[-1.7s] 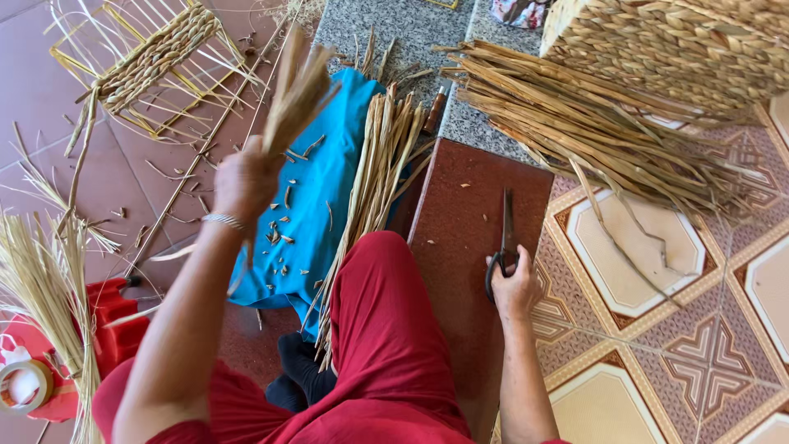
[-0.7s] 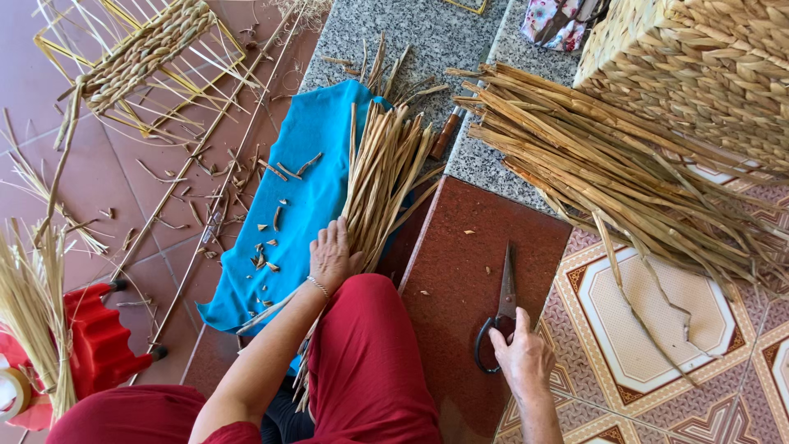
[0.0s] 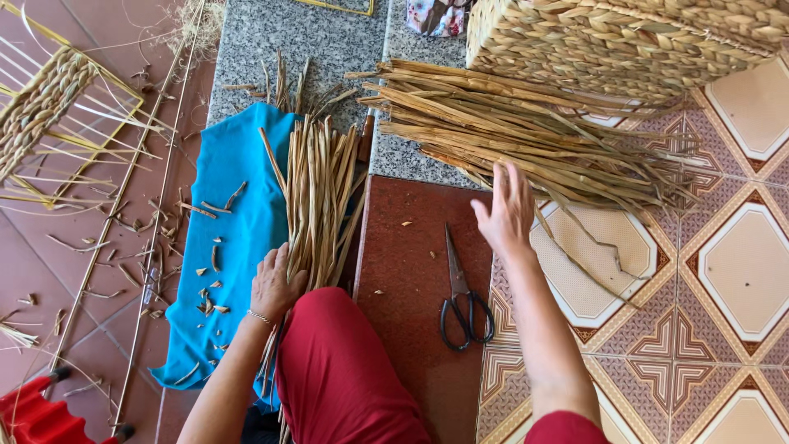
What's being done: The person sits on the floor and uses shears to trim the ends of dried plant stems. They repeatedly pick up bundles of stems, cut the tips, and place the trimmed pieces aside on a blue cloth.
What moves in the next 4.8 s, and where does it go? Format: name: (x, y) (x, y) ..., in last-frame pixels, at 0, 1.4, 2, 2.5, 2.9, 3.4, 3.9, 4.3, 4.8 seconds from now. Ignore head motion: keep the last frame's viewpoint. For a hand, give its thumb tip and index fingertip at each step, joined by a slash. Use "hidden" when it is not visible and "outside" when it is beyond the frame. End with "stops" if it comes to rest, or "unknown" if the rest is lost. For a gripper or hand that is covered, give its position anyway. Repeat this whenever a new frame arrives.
black-handled shears: (460, 292) (460, 292) (460, 292) (460, 292) (460, 292) (461, 271) (423, 301) outside outside
bundle of long brown dried stems: hidden (516, 172) (443, 226) (262, 383) (292, 387) (267, 414) outside outside outside
left hand: (304, 275)/(283, 244) (271, 315)/(266, 297) (311, 339)/(301, 293) (169, 356)/(187, 318) (142, 343)/(170, 329) (171, 365)/(182, 340) (146, 421)/(155, 397) outside/(142, 436) outside/(146, 438)
right hand: (475, 205)/(500, 167) (478, 170)/(491, 156) (415, 200)/(394, 178) (294, 406)/(268, 359) (438, 438)/(424, 408) (464, 285)/(478, 259) (435, 299)/(417, 283) outside/(209, 401) outside/(170, 421)

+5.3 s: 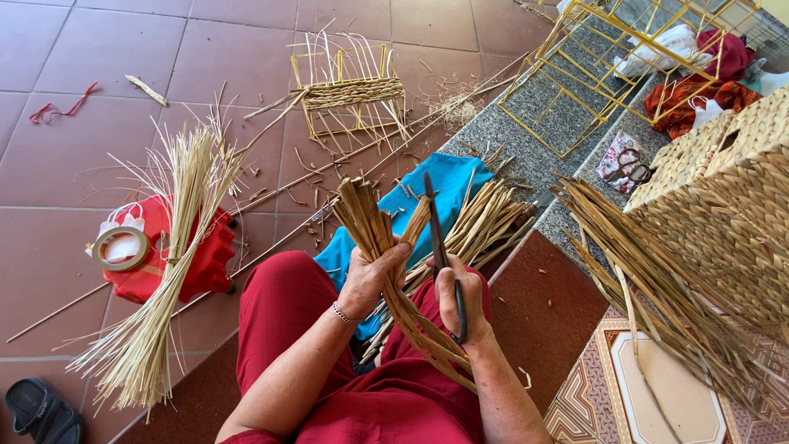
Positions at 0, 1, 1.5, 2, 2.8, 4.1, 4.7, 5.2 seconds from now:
black-handled shears: (443, 261) (447, 257) (442, 272) (443, 273) (442, 274) (433, 277) (433, 270) (434, 266)
bundle of long brown dried stems: (397, 298) (416, 292) (413, 297) (415, 298) (412, 298) stops
left hand: (404, 248)/(406, 246) (420, 251)/(422, 246) (408, 239)/(418, 235) (417, 251)/(412, 240) (414, 247)/(414, 239) (411, 243)/(413, 237) (414, 246)/(417, 239) (416, 250)/(419, 245)
right hand: (448, 270)/(428, 262) (425, 273)/(429, 244) (430, 293)/(440, 257) (429, 293)/(441, 261) (439, 294)/(441, 266) (429, 293)/(434, 277) (427, 285)/(433, 270) (429, 282)/(434, 266)

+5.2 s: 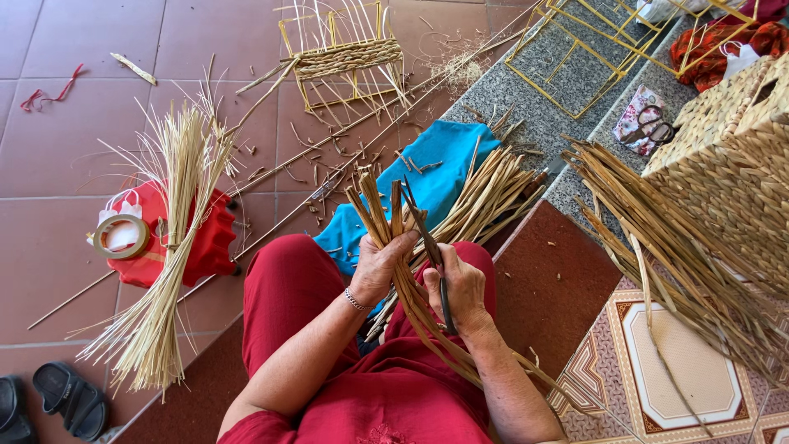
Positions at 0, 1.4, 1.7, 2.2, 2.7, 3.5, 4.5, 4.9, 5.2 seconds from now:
black-handled shears: (432, 252) (482, 237) (590, 222) (538, 249) (463, 264) (455, 256) (548, 250) (547, 255) (572, 333)
bundle of long brown dried stems: (407, 289) (424, 304) (417, 302) (440, 304) (429, 305) (422, 307) (433, 307) (447, 301) (452, 302)
few long brown dried stems: hidden (516, 317) (641, 310) (611, 322) stops
left hand: (412, 235)/(415, 229) (399, 221)/(411, 214) (401, 223)/(414, 230) (416, 228)/(422, 230) (426, 240)/(427, 232) (426, 246)/(426, 243) (428, 234)/(436, 243) (434, 240)/(445, 244) (434, 239)/(444, 241)
right hand: (426, 269)/(433, 250) (467, 249)/(479, 230) (606, 237)/(607, 221) (521, 256)/(544, 245) (471, 275)/(450, 256) (460, 262)/(446, 259) (567, 256)/(563, 248) (563, 256)/(558, 242) (554, 341)/(571, 326)

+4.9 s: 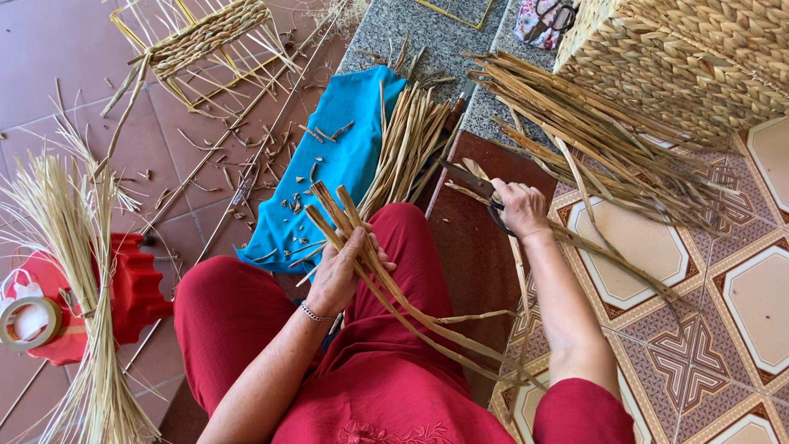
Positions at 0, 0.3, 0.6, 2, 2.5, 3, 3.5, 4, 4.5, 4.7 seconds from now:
black-handled shears: (486, 194) (527, 264) (519, 295) (484, 249) (528, 267) (403, 274) (381, 263) (384, 255) (425, 182) (403, 168)
bundle of long brown dried stems: (388, 286) (396, 284) (405, 290) (392, 305) (380, 305) (375, 309) (368, 307) (372, 310) (377, 308) (371, 304)
single pale dried stem: (517, 253) (521, 264) (518, 277) (467, 229) (439, 235) (439, 235) (439, 235) (439, 235) (439, 235) (430, 218)
left hand: (355, 229)/(369, 228) (356, 227)/(369, 224) (361, 225)/(375, 223) (367, 237)/(370, 227) (347, 229)/(349, 222) (355, 240)/(360, 234) (340, 237)/(346, 233) (334, 232)/(333, 224) (347, 235)/(357, 232) (346, 236)/(354, 234)
right hand: (502, 189)/(492, 178) (513, 277)/(526, 256) (512, 309)/(524, 289) (477, 267)/(492, 243) (507, 274)/(526, 258) (408, 284)/(392, 256) (381, 268)/(379, 263) (365, 282)/(370, 249) (420, 193)/(424, 174) (404, 177)/(406, 164)

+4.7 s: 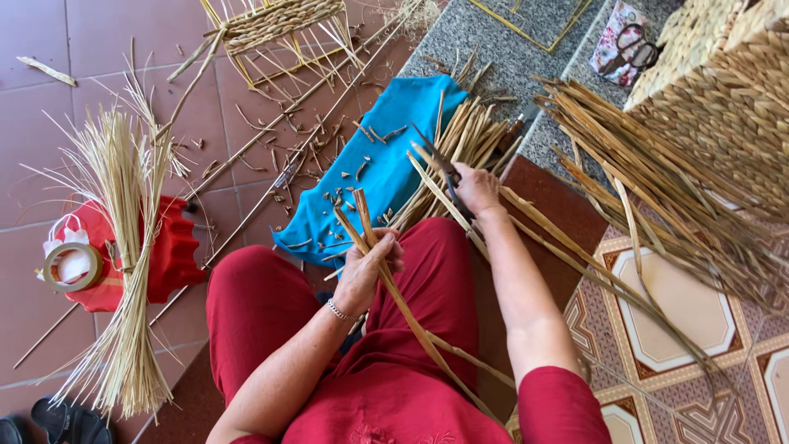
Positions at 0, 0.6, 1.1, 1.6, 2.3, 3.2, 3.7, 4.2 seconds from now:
black-handled shears: (449, 173) (446, 178) (546, 222) (444, 265) (425, 259) (429, 266) (420, 262) (421, 260)
bundle of long brown dried stems: (402, 308) (403, 299) (411, 314) (414, 312) (404, 312) (422, 301) (413, 308) (407, 311)
single pale dried stem: (471, 229) (491, 230) (594, 285) hidden hidden hidden hidden hidden
left hand: (388, 236)/(396, 235) (389, 229)/(395, 229) (381, 221)/(392, 222) (394, 239)/(393, 224) (392, 243)/(392, 236) (391, 241)/(377, 214) (385, 236)/(386, 232) (387, 238)/(387, 232)
right hand: (448, 183)/(453, 170) (453, 188)/(452, 178) (550, 231)/(554, 218) (456, 284)/(433, 252) (428, 271)/(421, 250) (406, 278)/(413, 247) (424, 276)/(416, 247) (427, 274)/(418, 245)

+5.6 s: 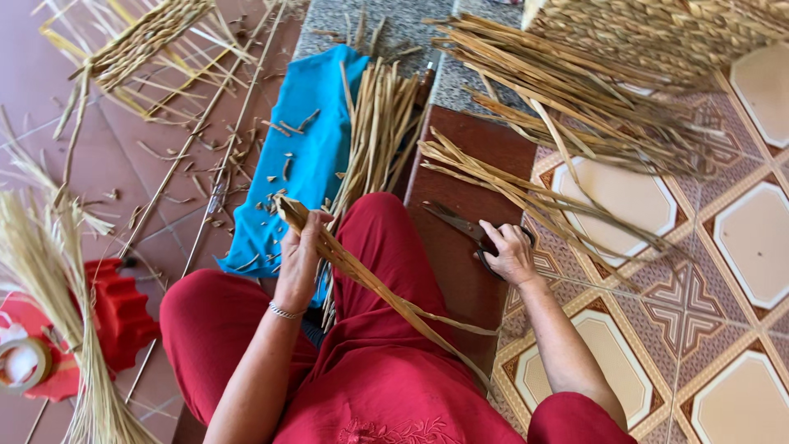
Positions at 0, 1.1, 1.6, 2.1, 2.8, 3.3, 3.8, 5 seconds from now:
bundle of long brown dried stems: (376, 286) (384, 269) (387, 267) (369, 264) (396, 265) (408, 257) (349, 263) (303, 277)
few long brown dried stems: (542, 200) (501, 233) hidden hidden hidden hidden hidden hidden
left hand: (311, 214)/(330, 220) (336, 240)/(340, 230) (327, 255)/(327, 241) (302, 270)/(293, 232) (224, 266)/(260, 247) (313, 289)/(303, 250) (267, 289)/(270, 279) (310, 312)/(272, 238)
right hand: (478, 255)/(482, 222) (431, 199)/(433, 191) (350, 260)/(353, 262) (346, 281)/(336, 256) (347, 265)/(343, 254) (347, 259)/(335, 256) (342, 318)/(310, 303) (278, 292)/(276, 246)

